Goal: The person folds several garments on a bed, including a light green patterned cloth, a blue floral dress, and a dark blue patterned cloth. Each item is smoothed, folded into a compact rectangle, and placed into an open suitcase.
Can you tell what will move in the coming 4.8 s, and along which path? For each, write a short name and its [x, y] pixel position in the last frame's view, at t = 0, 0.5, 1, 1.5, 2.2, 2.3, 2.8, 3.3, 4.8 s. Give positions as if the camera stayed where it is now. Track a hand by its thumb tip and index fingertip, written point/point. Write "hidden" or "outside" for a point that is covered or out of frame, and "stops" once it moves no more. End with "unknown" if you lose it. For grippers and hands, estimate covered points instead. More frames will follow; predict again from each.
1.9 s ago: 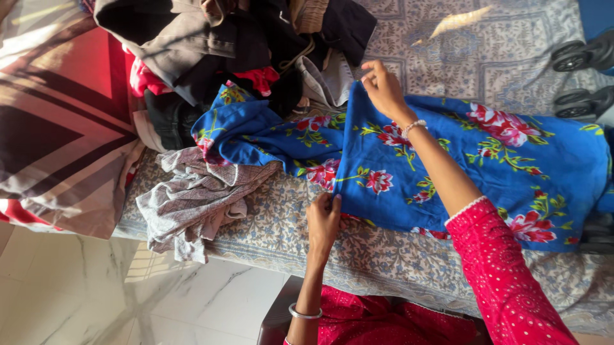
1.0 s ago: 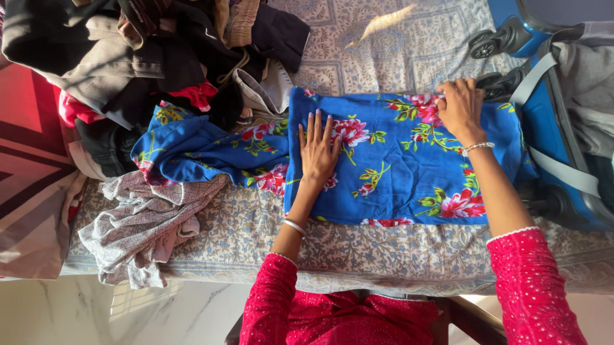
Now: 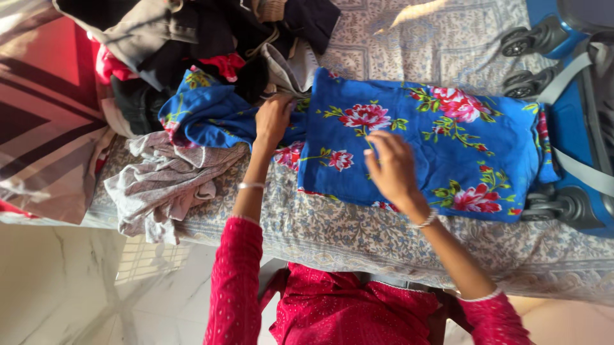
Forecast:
blue floral dress: [379, 149] [386, 149] [386, 134] [384, 135] [364, 139] [365, 139] [365, 140] [362, 138] [378, 140]
left hand: [292, 104]/[293, 99] [309, 86]/[304, 77] [318, 63]/[322, 51] [315, 62]/[322, 52] [294, 149]/[295, 144] [292, 162]/[295, 152] [290, 192]/[300, 179] [288, 140]/[287, 134] [324, 72]/[324, 69]
right hand: [368, 150]/[371, 136] [350, 131]/[346, 113] [368, 130]/[358, 111] [328, 127]/[321, 116] [334, 81]/[335, 71] [334, 78]/[337, 71] [333, 67]/[338, 65] [338, 63]/[343, 67] [342, 83]/[342, 77]

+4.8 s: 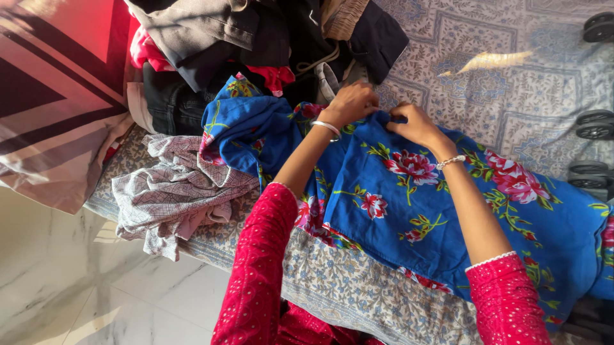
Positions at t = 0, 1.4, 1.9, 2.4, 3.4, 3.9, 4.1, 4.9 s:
blue floral dress: [413, 199] [404, 198] [406, 207] [415, 210] [426, 215] [475, 231] [478, 230] [455, 228]
left hand: [374, 109]/[374, 106] [347, 213]/[325, 217] [338, 237]/[323, 247] [335, 231]/[325, 249] [227, 126]/[216, 116] [456, 246]/[484, 193] [429, 250]/[457, 219] [392, 246]/[422, 229]
right hand: [390, 126]/[392, 119] [387, 119]/[390, 117] [383, 116]/[387, 111] [394, 126]/[393, 113] [355, 182]/[352, 175] [483, 199]/[466, 177] [499, 217]/[483, 198] [584, 255]/[595, 231]

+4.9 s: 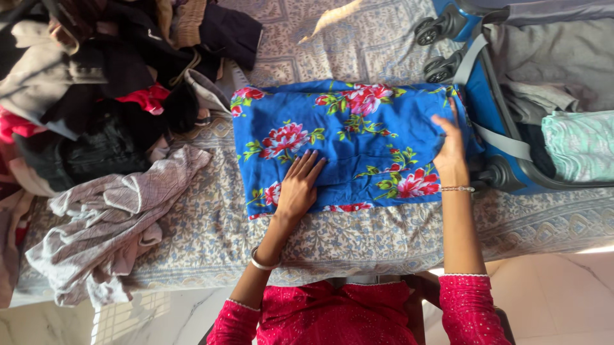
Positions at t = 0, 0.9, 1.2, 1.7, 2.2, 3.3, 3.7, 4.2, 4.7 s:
blue floral dress: [350, 146] [347, 142] [348, 142] [353, 145] [351, 145] [354, 143] [360, 147] [361, 139] [360, 140]
left hand: [311, 183]/[324, 157] [321, 192]/[339, 182] [321, 194]/[338, 186] [320, 193]/[336, 186] [321, 194]/[336, 186] [323, 193]/[337, 187] [322, 201]/[334, 176] [316, 200]/[322, 178] [315, 199]/[322, 176]
right hand: [439, 119]/[440, 100] [440, 126]/[442, 107] [445, 137]/[444, 128] [422, 113]/[422, 105] [431, 105]/[432, 98] [432, 94]/[434, 91] [360, 95]/[359, 87] [260, 97]/[270, 86] [260, 90]/[263, 78]

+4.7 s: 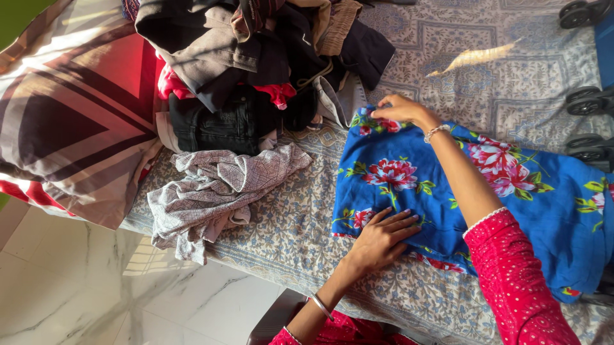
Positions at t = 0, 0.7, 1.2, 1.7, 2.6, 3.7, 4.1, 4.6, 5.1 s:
blue floral dress: [470, 201] [468, 199] [470, 196] [463, 203] [451, 200] [436, 196] [408, 183] [398, 184] [391, 183]
left hand: [403, 246]/[419, 227] [405, 247]/[421, 227] [413, 241]/[424, 222] [411, 248]/[437, 229] [430, 260]/[441, 244] [477, 211]/[484, 197] [425, 166]/[441, 157] [363, 144]/[381, 137] [347, 164]/[341, 143]
right hand: [373, 115]/[378, 103] [367, 101]/[362, 90] [386, 130]/[383, 116] [569, 253]/[569, 241] [590, 277]/[605, 272] [546, 210]/[581, 217] [420, 197]/[441, 186] [395, 177]/[412, 148] [377, 187]/[389, 162]

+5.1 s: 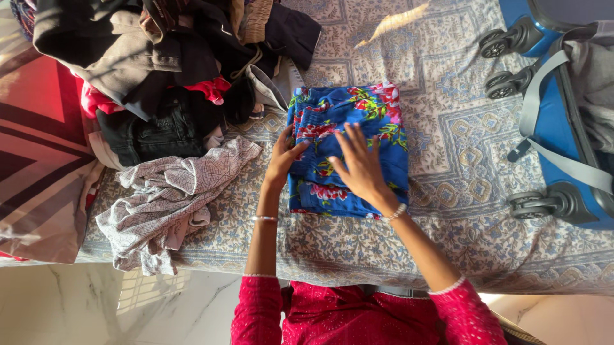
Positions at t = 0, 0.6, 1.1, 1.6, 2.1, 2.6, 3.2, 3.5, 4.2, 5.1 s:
blue floral dress: [347, 151] [346, 151] [353, 170] [350, 164] [347, 160] [345, 152] [348, 150] [349, 154] [348, 166] outside
left hand: [303, 142]/[294, 124] [297, 165]/[323, 158] [292, 174]/[306, 166] [314, 164]/[295, 153] [293, 140]/[288, 149] [287, 131]/[287, 142] [330, 140]/[323, 125] [337, 147]/[328, 129] [303, 154]/[299, 158] outside/[606, 102]
right hand: [334, 157]/[341, 131] [411, 177]/[377, 164] [399, 178]/[391, 183] [393, 152]/[396, 161] [392, 133]/[401, 137] [383, 113]/[387, 119] [380, 117]/[389, 118] [371, 136]/[377, 119] [380, 149]/[385, 136] outside

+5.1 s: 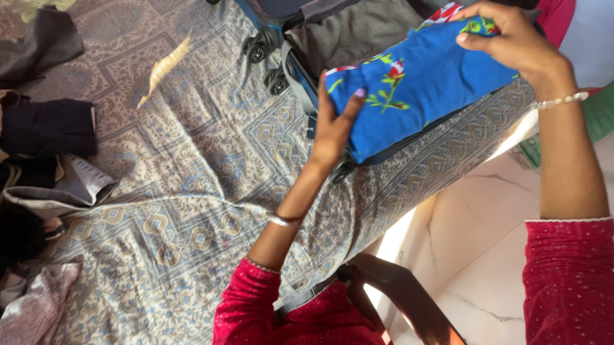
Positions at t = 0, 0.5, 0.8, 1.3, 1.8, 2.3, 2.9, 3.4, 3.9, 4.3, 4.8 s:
blue floral dress: [422, 84] [442, 77] [484, 10] [463, 32] [460, 44] [451, 48] [400, 55] [403, 51] hidden hidden hidden
left hand: [359, 94]/[330, 72] [407, 89]/[378, 51] outside outside [446, 21]/[442, 9] [447, 60]/[440, 27] [355, 66]/[347, 44] [220, 147]/[198, 129] [124, 239]/[92, 228] [3, 277]/outside outside
right hand: [456, 45]/[456, 25] [478, 49]/[476, 33] [522, 23]/[533, 13] [495, 49]/[509, 38] [483, 57]/[499, 44] [468, 94]/[485, 80] [425, 89]/[430, 80] [312, 89]/[308, 75] [192, 178]/[183, 168] [74, 238]/[52, 228] outside

